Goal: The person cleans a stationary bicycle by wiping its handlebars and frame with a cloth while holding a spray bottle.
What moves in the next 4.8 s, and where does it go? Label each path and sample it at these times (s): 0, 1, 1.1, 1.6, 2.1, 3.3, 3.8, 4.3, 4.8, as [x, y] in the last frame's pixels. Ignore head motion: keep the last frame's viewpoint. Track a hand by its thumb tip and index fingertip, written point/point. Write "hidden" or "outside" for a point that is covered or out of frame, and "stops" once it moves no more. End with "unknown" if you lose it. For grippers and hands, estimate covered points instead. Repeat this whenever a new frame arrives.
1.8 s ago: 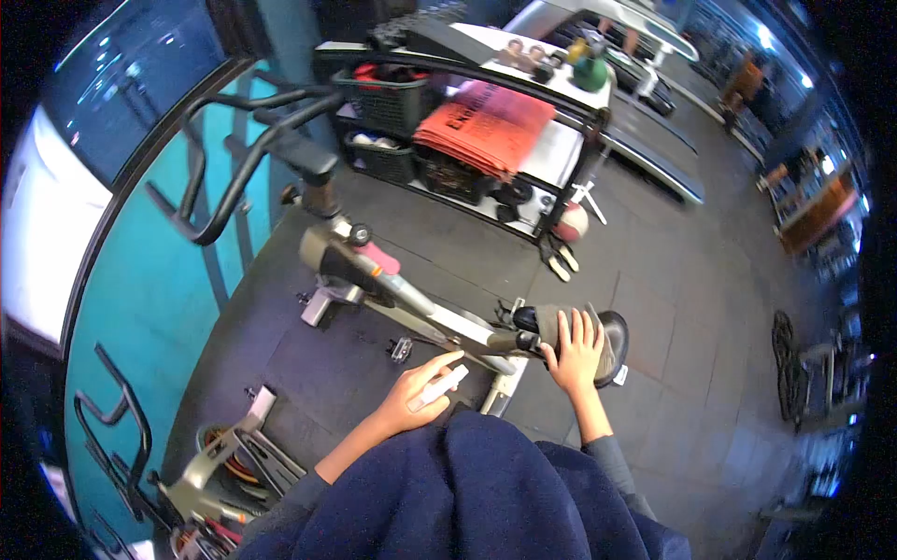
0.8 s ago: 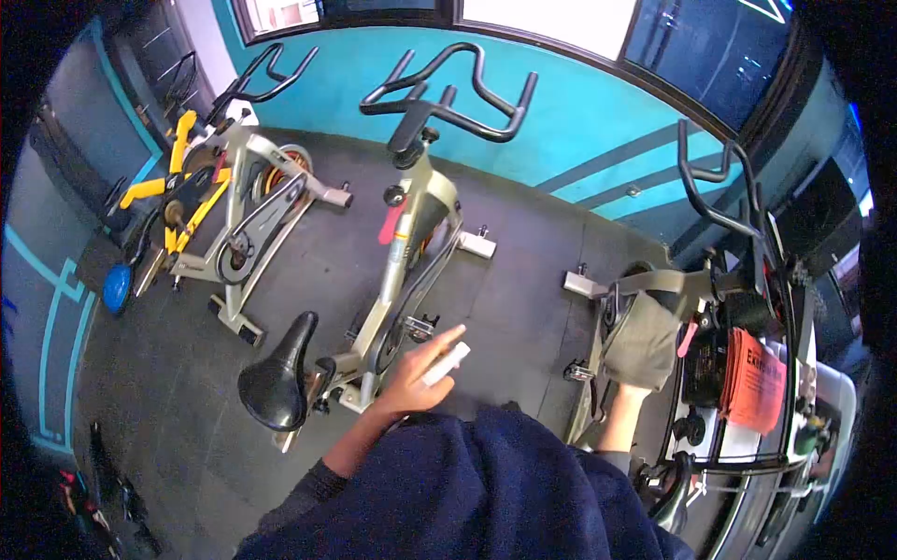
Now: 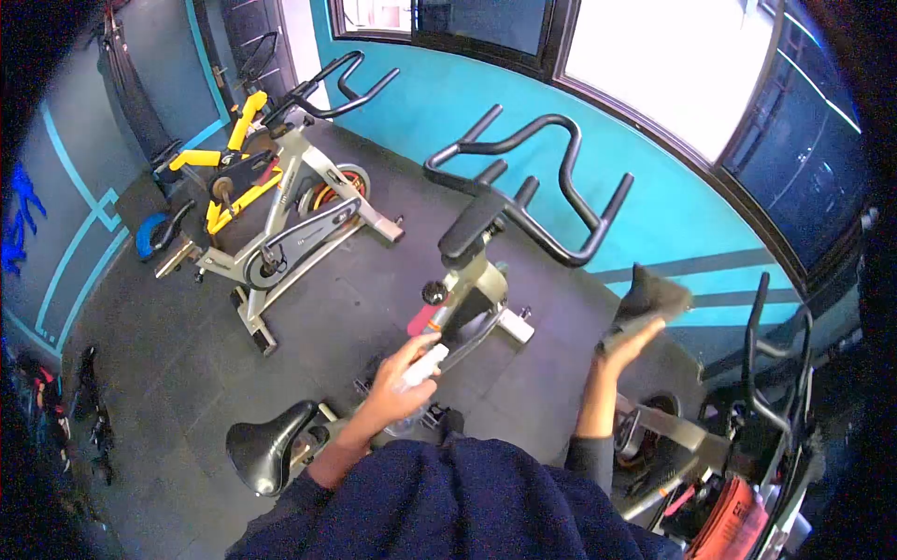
spray bottle with white nozzle: [419, 374] [487, 313] [490, 319] [485, 387] [508, 426] [524, 298] [535, 308] [540, 329] [529, 337]
olive-gray cloth: [646, 304] [547, 235] [544, 240] [601, 329] [519, 453] [615, 310] [587, 237] [528, 231] [539, 236]
left hand: [429, 381]/[436, 336] [495, 323]/[500, 286] [497, 330]/[502, 291] [496, 395]/[503, 344] [535, 431]/[511, 382] [537, 297]/[531, 280] [543, 315]/[541, 292] [552, 338]/[544, 323] [540, 343]/[534, 327]
right hand: [656, 316]/[654, 298] [538, 237]/[555, 231] [541, 233]/[554, 236] [630, 311]/[619, 290] [518, 399]/[496, 394] [634, 293]/[614, 286] [584, 256]/[591, 222] [522, 229]/[535, 223] [529, 242]/[541, 220]

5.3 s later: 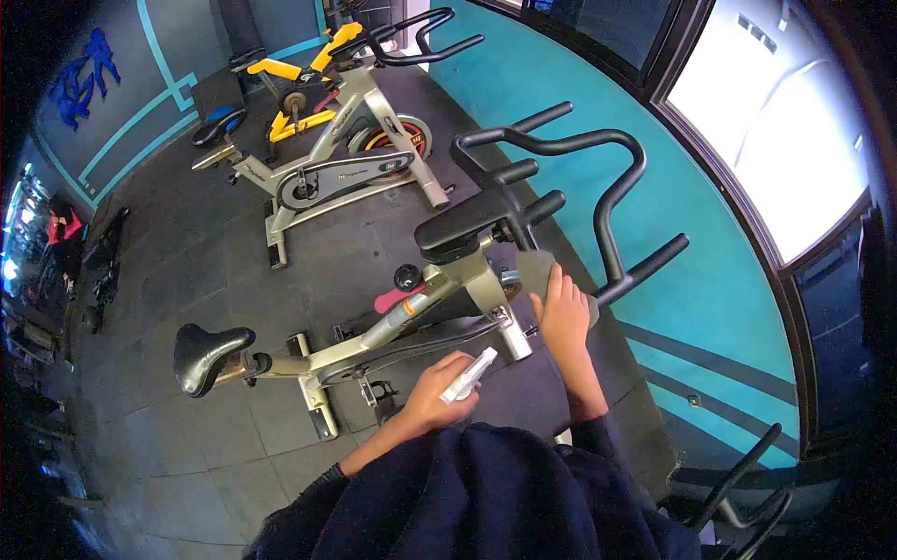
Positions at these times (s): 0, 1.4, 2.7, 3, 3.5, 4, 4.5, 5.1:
spray bottle with white nozzle: [467, 379] [429, 361] [415, 345] [428, 353] [457, 357] [446, 355] [463, 378] [456, 378]
olive-gray cloth: [544, 280] [606, 254] [464, 211] [440, 243] [619, 241] [501, 216] [517, 246] [527, 246]
left hand: [474, 393]/[481, 370] [442, 374]/[446, 350] [430, 357]/[433, 333] [442, 364]/[443, 344] [465, 369]/[469, 356] [456, 369]/[460, 349] [472, 390]/[480, 372] [464, 391]/[472, 372]
right hand: [532, 297]/[559, 265] [639, 247]/[618, 230] [459, 221]/[460, 204] [420, 253]/[414, 236] [654, 246]/[622, 216] [478, 234]/[493, 187] [519, 268]/[520, 228] [520, 237]/[544, 235]

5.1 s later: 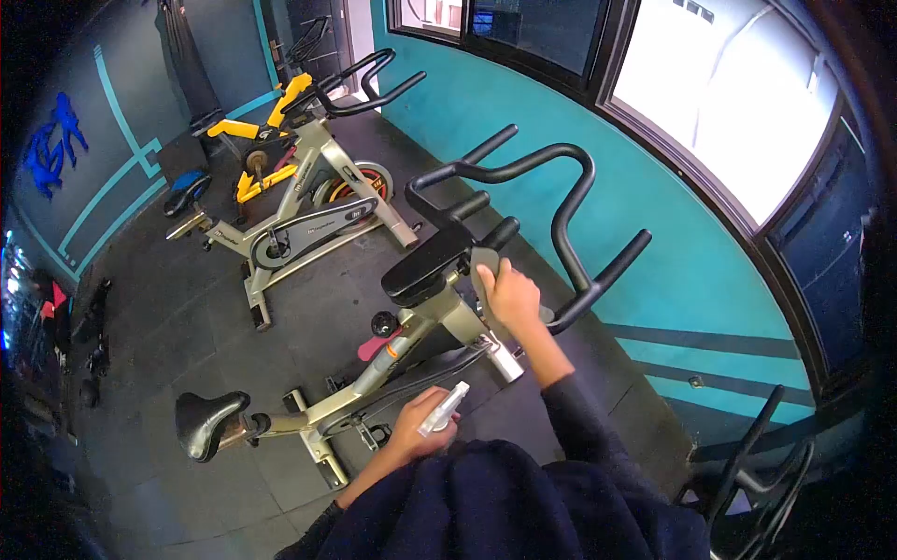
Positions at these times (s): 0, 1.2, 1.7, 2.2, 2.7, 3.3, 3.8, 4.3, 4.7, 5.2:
spray bottle with white nozzle: [442, 412] [454, 406] [468, 425] [460, 405] [450, 421] [444, 400] [470, 408] [490, 410] [498, 405] [482, 408]
olive-gray cloth: [489, 276] [502, 297] [515, 310] [495, 291] [500, 299] [508, 299] [502, 297] [569, 312] [551, 313] [561, 312]
left hand: [451, 422]/[456, 404] [464, 415]/[470, 394] [477, 437]/[485, 418] [468, 414]/[475, 396] [461, 431]/[467, 414] [454, 412]/[462, 388] [478, 419]/[490, 395] [498, 421]/[510, 402] [506, 418]/[519, 395] [492, 423]/[503, 400]
right hand: [481, 269]/[505, 262] [480, 279]/[490, 276] [495, 317]/[514, 283] [475, 286]/[500, 259] [493, 310]/[512, 287] [486, 300]/[517, 289] [490, 304]/[513, 294] [555, 333]/[557, 302] [527, 318]/[540, 310] [553, 318]/[559, 306]

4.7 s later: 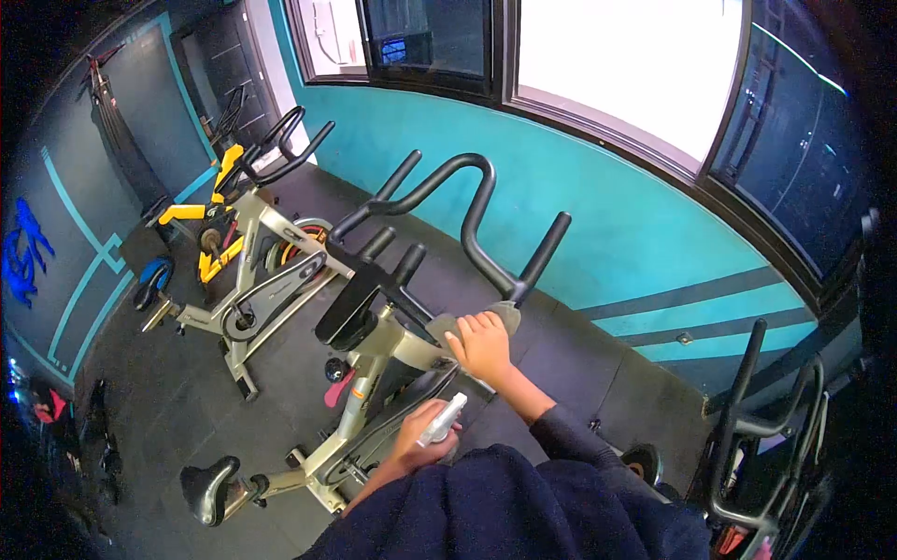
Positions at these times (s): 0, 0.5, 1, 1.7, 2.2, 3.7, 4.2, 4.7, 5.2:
spray bottle with white nozzle: [440, 421] [422, 427] [433, 451] [392, 487] [465, 392] [476, 394] [471, 405] [483, 405] [487, 380]
olive-gray cloth: [474, 323] [485, 319] [463, 329] [477, 318] [489, 317] [475, 322] [428, 316] [437, 330] [491, 324]
left hand: [452, 432]/[457, 408] [436, 439]/[440, 417] [444, 461]/[449, 440] [409, 494]/[407, 470] [480, 399]/[478, 375] [492, 395]/[485, 377] [486, 406]/[478, 389] [495, 406]/[489, 388] [498, 385]/[495, 367]
right hand: [449, 334]/[462, 322] [478, 327]/[483, 314] [450, 330]/[463, 324] [451, 326]/[464, 322] [485, 341]/[479, 317] [457, 344]/[457, 325] [401, 282]/[401, 304] [421, 335]/[434, 314] [502, 336]/[486, 320]

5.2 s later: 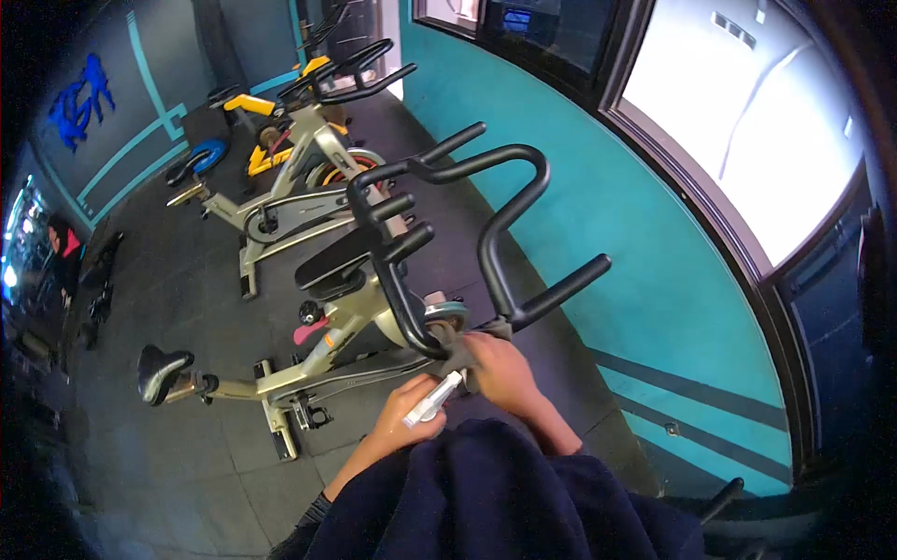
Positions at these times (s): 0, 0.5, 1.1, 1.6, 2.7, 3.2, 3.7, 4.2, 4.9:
spray bottle with white nozzle: [430, 400] [459, 397] [432, 417] [379, 449] [294, 478] [358, 436] [391, 424] [411, 430] [400, 432]
olive-gray cloth: [462, 346] [648, 329] [574, 277] [530, 309] [377, 402] [396, 330] [399, 297] [408, 325] [398, 302]
left hand: [439, 411]/[445, 392] [467, 407]/[479, 388] [441, 425]/[449, 405] [388, 456]/[395, 438] [302, 487]/[302, 470] [369, 444]/[368, 423] [402, 429]/[398, 408] [425, 438]/[420, 417] [413, 436]/[407, 414]
right hand: [469, 363]/[458, 340] [684, 321]/[664, 293] [604, 265]/[585, 257] [543, 288]/[544, 291] [428, 371]/[375, 355] [401, 342]/[416, 294] [382, 279]/[405, 271] [402, 351]/[419, 303] [383, 284]/[393, 284]

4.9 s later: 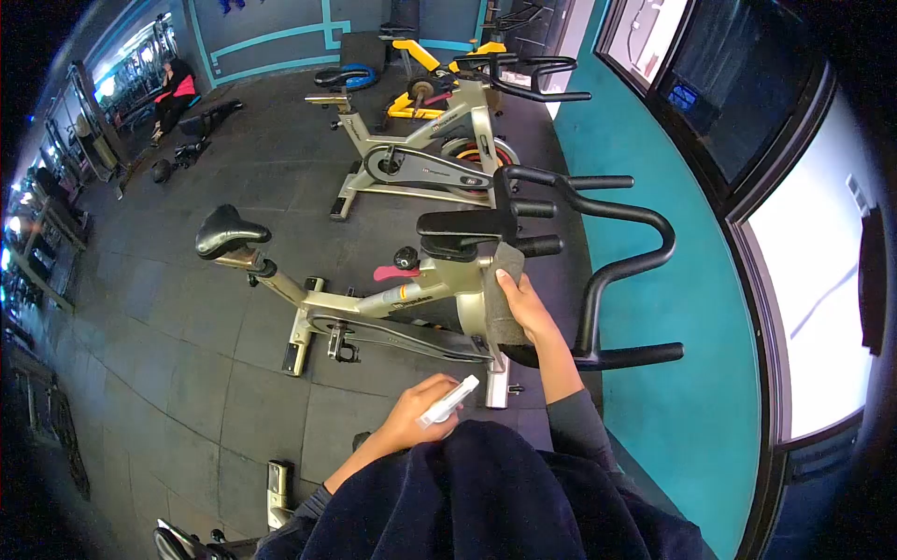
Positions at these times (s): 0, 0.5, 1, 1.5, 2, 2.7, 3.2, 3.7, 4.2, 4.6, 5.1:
spray bottle with white nozzle: [446, 403] [453, 403] [395, 366] [351, 298] [344, 281] [338, 286] [335, 287] [333, 293] [328, 283] stops
olive-gray cloth: [502, 291] [503, 326] [537, 285] [418, 247] [425, 258] [421, 256] [428, 257] [424, 257] [437, 266] [442, 265] [473, 310]
left hand: [454, 413]/[462, 391] [459, 416]/[467, 393] [405, 377]/[410, 355] [357, 309]/[365, 289] [345, 292]/[357, 276] [339, 297]/[353, 281] [337, 298]/[349, 280] [334, 306]/[346, 289] [329, 294]/[340, 278] stops
right hand: [502, 268]/[503, 274] [492, 347]/[520, 311] [561, 270]/[550, 253] [422, 267]/[407, 243] [418, 271]/[418, 245] [412, 265]/[421, 242] [406, 246]/[420, 227] [423, 273]/[421, 250] [442, 281]/[441, 256] [451, 277]/[445, 253] [487, 310]/[497, 285]

